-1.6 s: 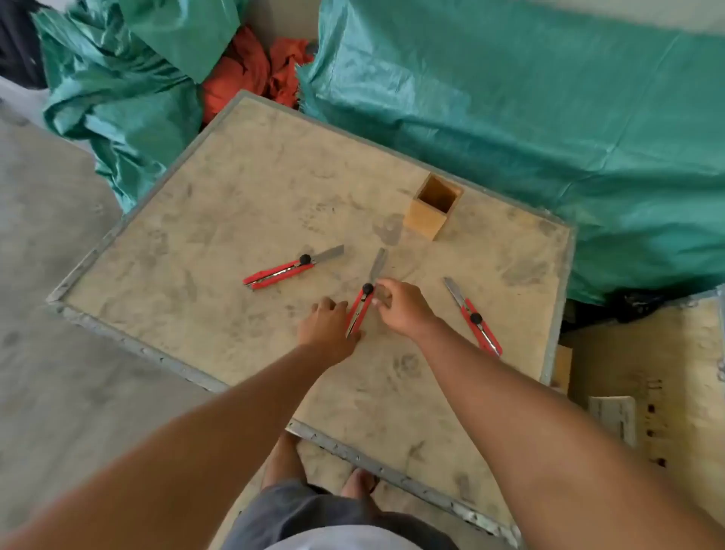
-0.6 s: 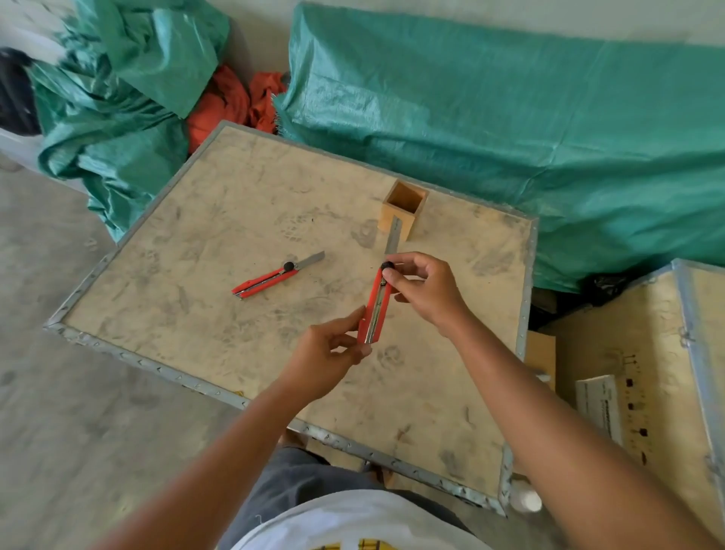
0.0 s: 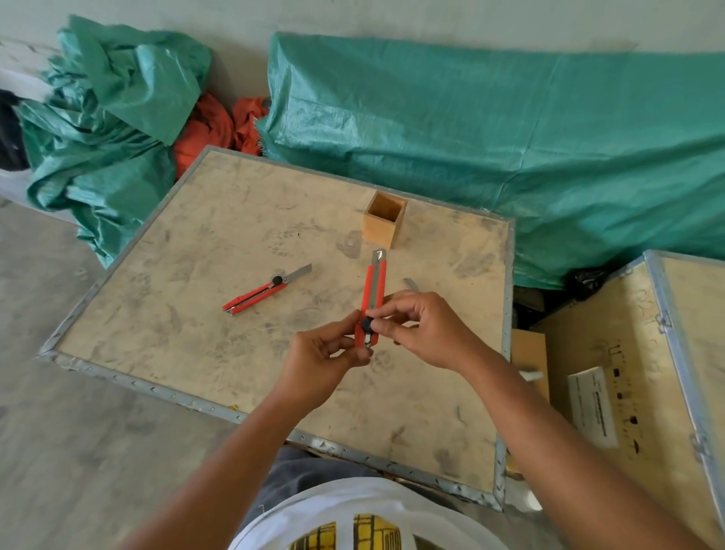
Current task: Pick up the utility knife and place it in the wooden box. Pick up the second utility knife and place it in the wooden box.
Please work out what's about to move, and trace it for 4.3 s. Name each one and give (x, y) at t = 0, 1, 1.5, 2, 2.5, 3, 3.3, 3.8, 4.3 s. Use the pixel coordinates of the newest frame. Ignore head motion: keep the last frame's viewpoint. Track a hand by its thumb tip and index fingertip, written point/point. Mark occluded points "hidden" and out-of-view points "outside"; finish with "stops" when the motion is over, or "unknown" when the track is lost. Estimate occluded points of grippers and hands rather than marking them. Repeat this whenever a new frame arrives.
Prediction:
red utility knife: (373, 297) (391, 264) (409, 187) (400, 200) stops
red utility knife: (262, 291) (262, 291) (262, 291) (262, 291) (262, 291) (262, 291) (258, 291) (263, 291) (322, 266)
left hand: (367, 355)/(363, 311) (379, 316)/(382, 274) (384, 213)/(377, 192) (380, 217)/(378, 202) (366, 219)/(357, 205) (267, 286)/(259, 274) (241, 309)/(236, 289) (249, 310)/(246, 297) (301, 309)/(307, 281)
right hand: (372, 323)/(365, 312) (388, 273)/(393, 273) (411, 190)/(412, 175) (402, 203)/(398, 191) (391, 214)/(390, 202) (293, 277)/(292, 271) (271, 291)/(276, 278) (281, 280)/(282, 273) (333, 245)/(333, 236)

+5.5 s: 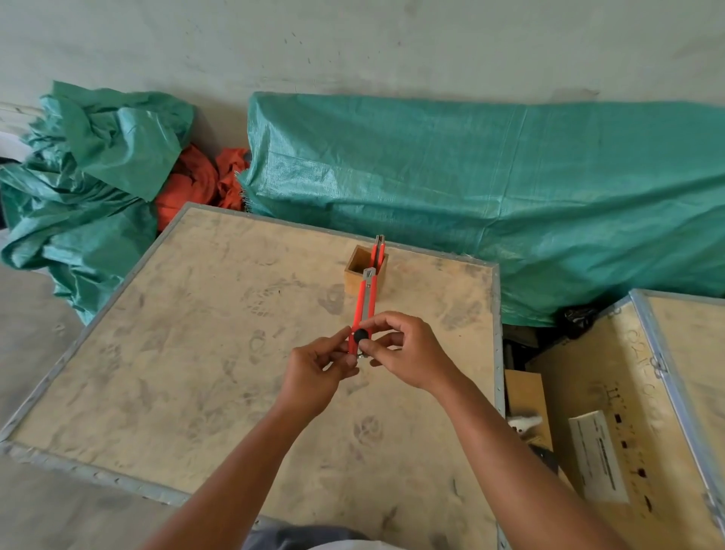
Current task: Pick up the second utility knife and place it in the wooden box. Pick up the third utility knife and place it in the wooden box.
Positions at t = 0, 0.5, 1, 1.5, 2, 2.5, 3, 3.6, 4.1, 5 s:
red utility knife: (364, 314) (376, 264) (366, 238) (363, 252) stops
red utility knife: (425, 372) (425, 372) (425, 372) (425, 372) (425, 372) (425, 372) (422, 378) (389, 362) (368, 374) (381, 362)
left hand: (352, 361)/(354, 331) (358, 308)/(362, 281) (354, 277)/(347, 258) (351, 272)/(352, 255) (359, 277)/(356, 261) (405, 344)/(403, 335) (404, 349)/(404, 337) (382, 388)/(383, 357) (355, 413)/(367, 380) (369, 402)/(376, 365)
right hand: (362, 342)/(362, 328) (381, 274)/(379, 261) (371, 248)/(367, 237) (371, 260)/(366, 248) (402, 284)/(401, 272) (426, 372)/(424, 360) (421, 379)/(418, 366) (386, 361)/(389, 343) (376, 380)/(371, 368) (378, 398)/(386, 382)

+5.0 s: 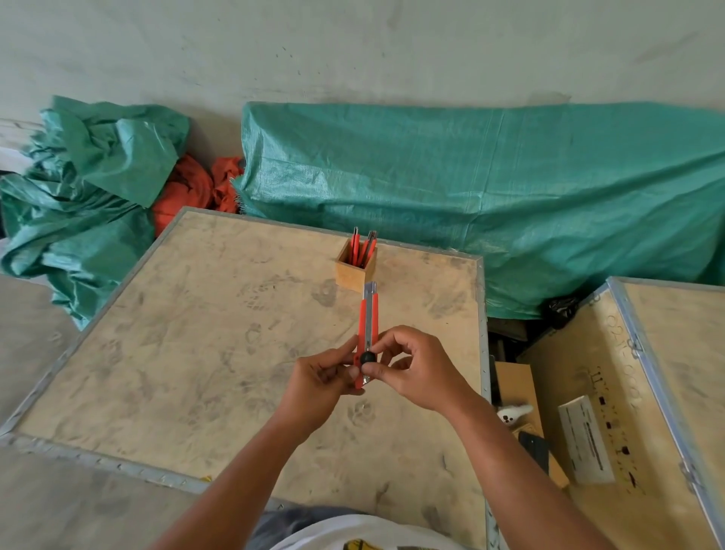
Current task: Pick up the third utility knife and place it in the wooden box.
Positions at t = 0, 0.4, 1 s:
red utility knife: (367, 333) (370, 330) (375, 258)
left hand: (357, 371)/(363, 336) (359, 367)/(363, 333) (356, 289)/(363, 269)
right hand: (366, 368)/(373, 354) (369, 351)/(377, 350) (381, 266)/(377, 248)

